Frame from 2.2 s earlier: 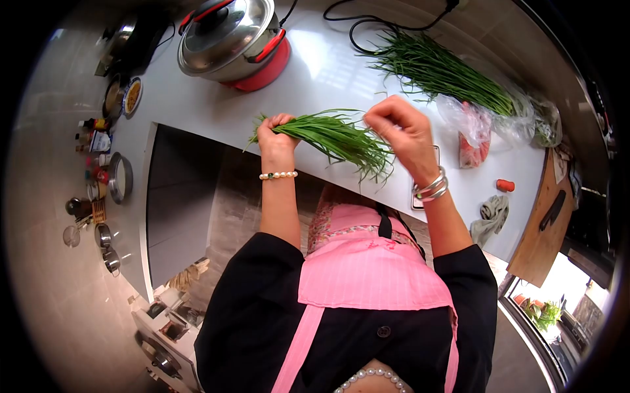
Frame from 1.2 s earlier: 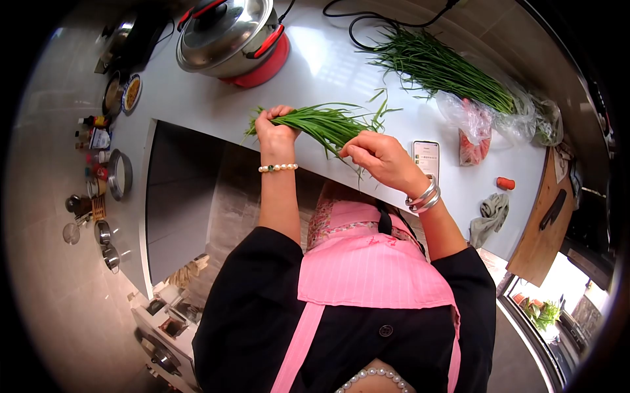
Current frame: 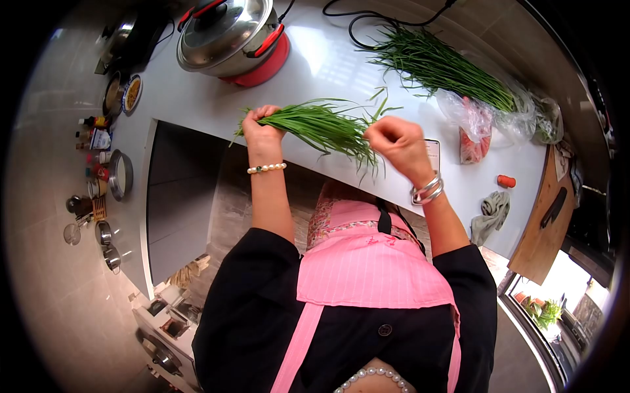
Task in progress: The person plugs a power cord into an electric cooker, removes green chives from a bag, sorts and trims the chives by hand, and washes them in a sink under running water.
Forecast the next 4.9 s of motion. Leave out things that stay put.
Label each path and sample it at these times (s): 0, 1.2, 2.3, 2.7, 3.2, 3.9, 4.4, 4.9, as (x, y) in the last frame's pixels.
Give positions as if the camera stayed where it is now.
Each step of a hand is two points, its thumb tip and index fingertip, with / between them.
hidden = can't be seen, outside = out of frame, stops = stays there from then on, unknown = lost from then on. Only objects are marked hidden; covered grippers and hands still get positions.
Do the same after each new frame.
bunch of green chives: (313, 125) (330, 128) (301, 122) (292, 117) (284, 116) stops
left hand: (254, 110)/(254, 116) (343, 91)/(337, 60) (246, 76)/(249, 78) (226, 94)/(224, 93) (225, 104)/(223, 96) (228, 104)/(226, 97) (228, 106)/(224, 107) (229, 107)/(225, 99)
right hand: (370, 137)/(371, 138) (297, 66)/(284, 69) (378, 103)/(339, 128) (389, 111)/(350, 131) (378, 152)/(377, 153) (334, 128)/(333, 124) (335, 124)/(335, 123) (347, 136)/(348, 130)

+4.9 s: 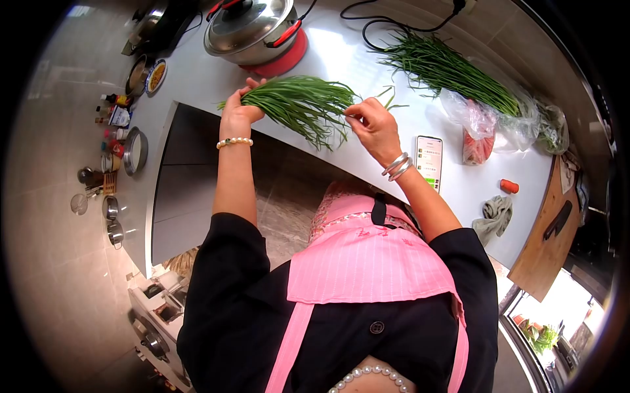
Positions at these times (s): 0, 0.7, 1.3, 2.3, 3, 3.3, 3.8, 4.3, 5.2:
bunch of green chives: (293, 103) (293, 102) (293, 101) (288, 99) (300, 103) (302, 103) (302, 105) (302, 97) (232, 71)
left hand: (246, 91)/(244, 83) (247, 90)/(245, 81) (249, 89)/(246, 81) (246, 91)/(243, 85) (266, 90)/(267, 82) (272, 89)/(275, 82) (272, 90)/(274, 85) (248, 87)/(242, 95) (165, 91)/(156, 97)
right hand: (350, 119)/(350, 114) (351, 110)/(353, 108) (344, 100)/(345, 100) (333, 102)/(331, 98) (327, 98)/(331, 87) (324, 99)/(332, 88) (327, 100)/(327, 91) (373, 80)/(370, 76) (348, 137)/(339, 131)

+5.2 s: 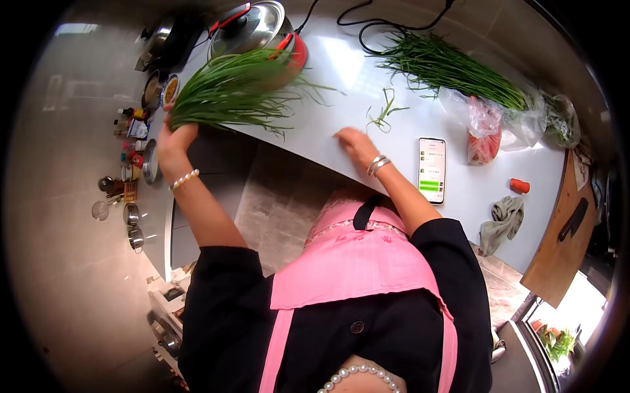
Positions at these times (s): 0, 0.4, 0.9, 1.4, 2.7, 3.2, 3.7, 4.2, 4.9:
bunch of green chives: (228, 88) (212, 206) (237, 332) (255, 391) outside outside (234, 377) (215, 289) (285, 140)
left hand: (170, 111)/(162, 118) (154, 229)/(153, 227) (226, 357)/(225, 361) outside outside outside (224, 388)/(219, 385) (184, 306)/(185, 315) (220, 121)/(220, 131)
right hand: (348, 143)/(339, 138) (357, 186)/(348, 183) (299, 273)/(296, 274) (244, 386)/(243, 388) outside (240, 391)/(239, 390) (237, 381)/(235, 378) (223, 315)/(227, 309) (317, 141)/(313, 148)

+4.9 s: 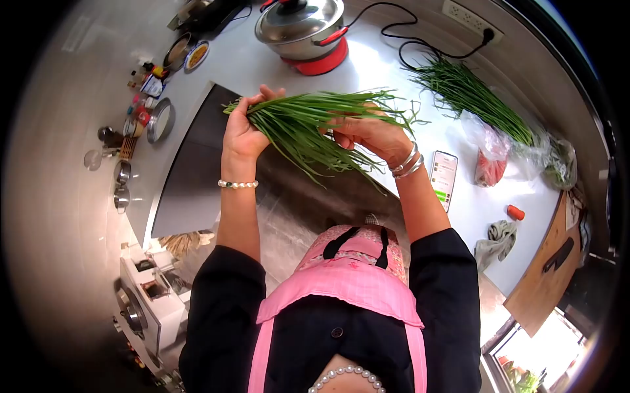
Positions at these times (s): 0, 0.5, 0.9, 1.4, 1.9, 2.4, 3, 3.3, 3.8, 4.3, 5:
bunch of green chives: (300, 124) (315, 114) (315, 111) (328, 110) (332, 108) (304, 75) (294, 69) (313, 66) (331, 76) (318, 67) (334, 74)
left hand: (248, 95)/(247, 101) (269, 88)/(280, 88) (268, 87)/(280, 87) (285, 82)/(293, 85) (292, 77)/(297, 77) (289, 55)/(299, 56) (300, 39)/(298, 47) (312, 36)/(317, 40) (320, 43)/(324, 48) (299, 41)/(305, 41) (322, 51)/(331, 49)
right hand: (330, 121)/(325, 129) (351, 119)/(345, 115) (353, 114)/(354, 110) (370, 95)/(364, 96) (378, 87)/(370, 86) (353, 52)/(351, 57) (329, 57)/(329, 55) (355, 39)/(351, 41) (381, 57)/(378, 62) (396, 99)/(396, 90) (347, 77)/(352, 71)

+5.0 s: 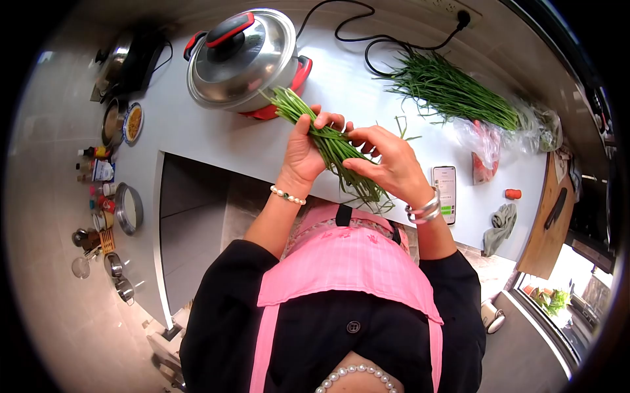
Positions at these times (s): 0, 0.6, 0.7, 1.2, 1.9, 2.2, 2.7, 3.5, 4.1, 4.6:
bunch of green chives: (332, 147) (342, 157) (344, 158) (351, 158) (354, 152) (354, 152) (356, 153) (352, 155) (351, 163) (354, 172)
left hand: (304, 116)/(314, 107) (339, 122)/(334, 114) (341, 122)/(336, 116) (349, 144)/(355, 127) (337, 131)/(338, 118) (335, 130)/(337, 119) (336, 134)/(340, 118) (337, 129)/(351, 125) (339, 136)/(365, 123) (332, 137)/(335, 135)
right hand: (354, 154)/(356, 141) (380, 135)/(387, 134) (378, 136)/(386, 136) (357, 145)/(361, 134) (362, 147)/(357, 141) (362, 145)/(356, 143) (362, 140)/(356, 139) (359, 150)/(350, 149) (353, 156)/(346, 157) (370, 179)/(360, 162)

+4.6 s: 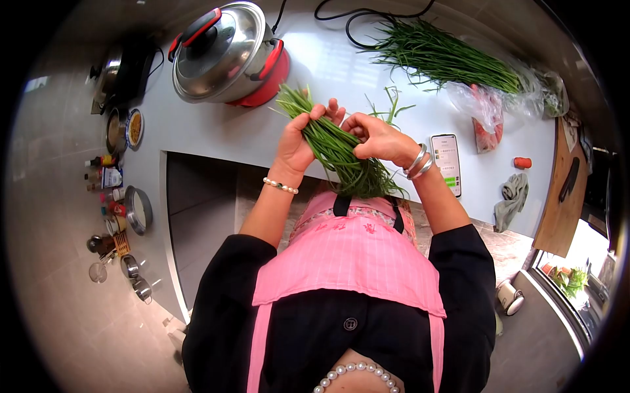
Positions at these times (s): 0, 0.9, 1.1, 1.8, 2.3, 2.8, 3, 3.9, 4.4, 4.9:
bunch of green chives: (335, 145) (319, 142) (317, 142) (322, 138) (330, 143) (336, 150) (335, 150) (338, 155) (341, 154) (335, 147)
left hand: (307, 112)/(311, 110) (300, 117)/(298, 89) (298, 117)/(296, 91) (304, 114)/(304, 91) (315, 115)/(322, 100) (329, 124)/(339, 117) (332, 126)/(339, 120) (340, 129)/(339, 118) (339, 138)/(345, 118) (328, 128)/(342, 113)
right hand: (355, 152)/(344, 136) (349, 148)/(347, 145) (345, 151)/(346, 148) (345, 145)/(348, 146) (346, 125)/(347, 127) (355, 90)/(350, 94) (357, 73)/(351, 76) (326, 121)/(325, 112) (333, 115)/(336, 111) (361, 91)/(361, 91)

